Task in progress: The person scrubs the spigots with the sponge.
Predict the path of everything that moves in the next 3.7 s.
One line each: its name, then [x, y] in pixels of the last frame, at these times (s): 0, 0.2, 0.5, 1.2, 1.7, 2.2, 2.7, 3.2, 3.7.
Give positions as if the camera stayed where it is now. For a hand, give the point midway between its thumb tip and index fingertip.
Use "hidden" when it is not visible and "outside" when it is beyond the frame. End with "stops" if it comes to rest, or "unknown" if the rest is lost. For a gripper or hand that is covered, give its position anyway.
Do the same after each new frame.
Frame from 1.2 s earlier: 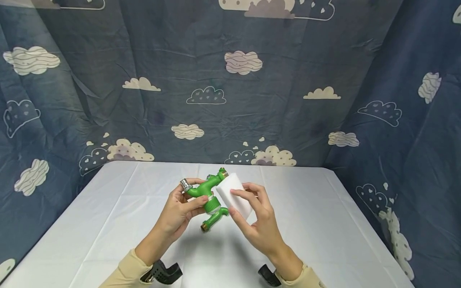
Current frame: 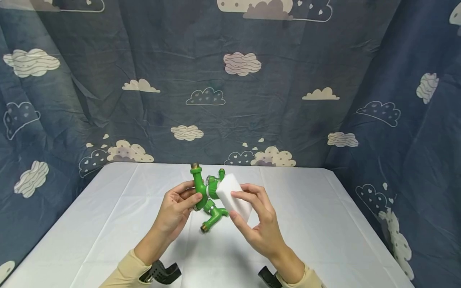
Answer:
green spigot with chrome nozzle: [202, 190] [205, 194] [202, 191] [209, 201] [199, 190] [173, 182] [164, 194] [160, 200] [159, 203]
white sponge block: [233, 196] [238, 193] [243, 189] [235, 194] [255, 183] [281, 180] [286, 180] [289, 181] [303, 191]
left hand: [208, 188] [209, 192] [207, 192] [215, 195] [202, 188] [176, 185] [168, 195] [165, 201] [165, 203]
right hand: [239, 202] [243, 199] [247, 196] [236, 204] [257, 187] [282, 180] [288, 181] [291, 181] [305, 187]

